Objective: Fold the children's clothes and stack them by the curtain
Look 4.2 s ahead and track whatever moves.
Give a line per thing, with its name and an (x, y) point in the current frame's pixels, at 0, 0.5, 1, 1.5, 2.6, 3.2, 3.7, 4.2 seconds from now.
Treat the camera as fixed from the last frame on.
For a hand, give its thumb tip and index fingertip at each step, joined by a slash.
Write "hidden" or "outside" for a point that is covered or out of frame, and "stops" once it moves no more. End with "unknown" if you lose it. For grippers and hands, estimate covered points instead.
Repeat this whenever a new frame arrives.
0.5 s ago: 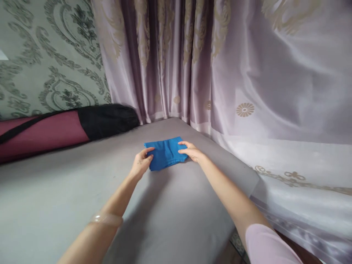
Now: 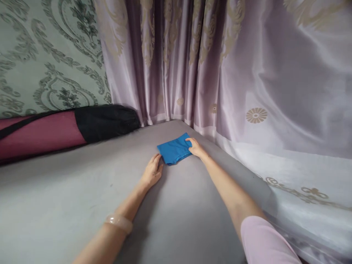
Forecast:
folded blue garment: (175, 150) (189, 140) (187, 140) (181, 151) stops
white baby shirt with hippo print: outside outside outside outside outside outside outside (120, 149)
left hand: (161, 164)/(162, 155) (162, 165)/(163, 157) (162, 165)/(163, 158) (161, 165)/(161, 162) (60, 211)/(72, 203) unknown
right hand: (192, 148)/(185, 140) (202, 140)/(196, 133) (194, 136)/(194, 132) (182, 146)/(182, 142) (161, 183)/(161, 170) unknown

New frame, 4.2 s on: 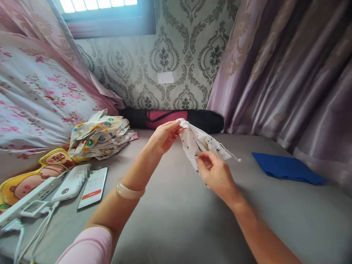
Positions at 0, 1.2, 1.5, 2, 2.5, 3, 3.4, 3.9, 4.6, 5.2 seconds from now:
white baby shirt with hippo print: (199, 145) (205, 172) (205, 169) (198, 167) (199, 166) (197, 165) (197, 136) (203, 145) (201, 152) (201, 155)
left hand: (182, 120)/(182, 122) (196, 167)/(189, 162) (182, 167)/(182, 161) (181, 146)/(180, 143) (185, 149)/(183, 147) (183, 143)/(181, 146) (171, 117)/(171, 116) (179, 126)/(180, 129) (186, 130)/(183, 132) (189, 125)/(187, 129)
right hand: (197, 159)/(197, 158) (220, 149)/(218, 153) (228, 147)/(227, 151) (223, 151)/(222, 150) (221, 151)/(219, 150) (218, 155)/(215, 156) (233, 122)/(228, 121) (232, 122)/(229, 122) (238, 140)/(234, 139) (244, 138)/(237, 137)

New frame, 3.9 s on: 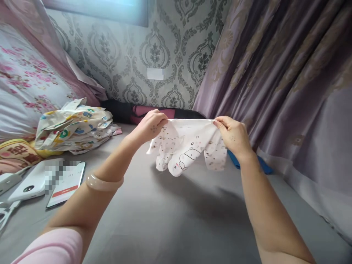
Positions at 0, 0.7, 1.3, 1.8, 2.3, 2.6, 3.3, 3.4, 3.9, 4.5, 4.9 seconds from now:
white baby shirt with hippo print: (187, 143) (189, 150) (192, 151) (193, 142) (193, 145) (193, 149) (174, 196) (173, 198) (173, 181) (173, 170) (176, 169)
left hand: (169, 121)/(169, 124) (175, 125)/(172, 127) (179, 121)/(176, 124) (179, 124)/(177, 125) (178, 122)/(176, 123) (170, 125)/(172, 122) (165, 154)/(163, 157) (165, 157)/(164, 159) (165, 150)/(163, 152) (166, 144)/(165, 144) (193, 156)/(193, 153)
right hand: (214, 121)/(211, 121) (217, 135)/(214, 135) (221, 134)/(217, 134) (220, 132)/(217, 132) (219, 127)/(216, 129) (229, 136)/(224, 134) (199, 161)/(198, 163) (196, 164)/(195, 166) (190, 155)/(191, 157) (193, 144)/(194, 152) (207, 166)/(211, 168)

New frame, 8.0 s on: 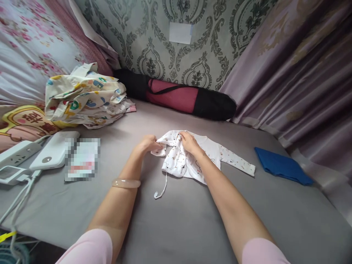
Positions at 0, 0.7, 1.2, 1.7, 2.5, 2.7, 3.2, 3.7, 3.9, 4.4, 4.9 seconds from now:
left hand: (161, 148)/(157, 148) (143, 131)/(140, 133) (142, 128)/(144, 121) (141, 133)/(146, 131) (188, 159)/(190, 160) (183, 165)/(185, 164) (185, 166)/(183, 169) (187, 160)/(186, 164) (194, 160)/(193, 164) (205, 189)/(206, 181) (201, 179)/(196, 178)
right hand: (184, 136)/(179, 133) (177, 139)/(176, 132) (174, 138)/(176, 132) (174, 138)/(177, 132) (191, 169)/(190, 168) (191, 171)/(190, 167) (197, 164)/(195, 165) (199, 159)/(196, 159) (200, 157)/(196, 157) (196, 159)/(192, 159) (197, 158)/(193, 156)

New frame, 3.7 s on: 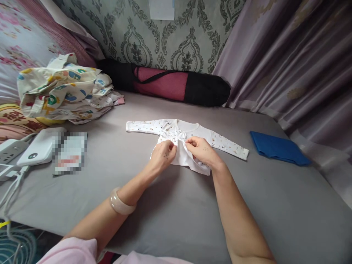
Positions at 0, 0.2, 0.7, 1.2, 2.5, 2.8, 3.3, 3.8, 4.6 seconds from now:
left hand: (175, 148)/(174, 152) (181, 147)/(180, 152) (193, 175)/(194, 167) (190, 166)/(184, 165) (176, 162)/(170, 167) (167, 160)/(158, 155) (164, 159)/(162, 152) (156, 158)/(157, 146) (151, 162)/(155, 161)
right hand: (186, 146)/(184, 146) (186, 144)/(183, 144) (182, 146)/(178, 147) (184, 145)/(180, 144) (182, 150)/(178, 154) (207, 152)/(204, 151) (207, 173)/(208, 160) (210, 173)/(209, 161) (209, 174)/(201, 170)

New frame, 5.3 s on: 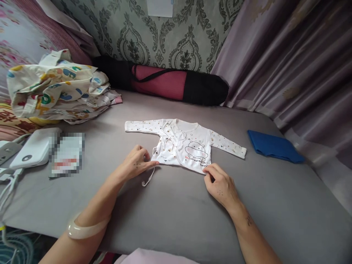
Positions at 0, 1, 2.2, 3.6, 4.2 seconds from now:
left hand: (157, 162)/(149, 160) (180, 147)/(177, 149) (178, 141)/(181, 143) (165, 144)/(159, 145) (158, 146)/(155, 147)
right hand: (211, 174)/(203, 173) (211, 174)/(203, 173) (186, 135)/(183, 133) (181, 134)/(181, 135) (187, 129)/(184, 126)

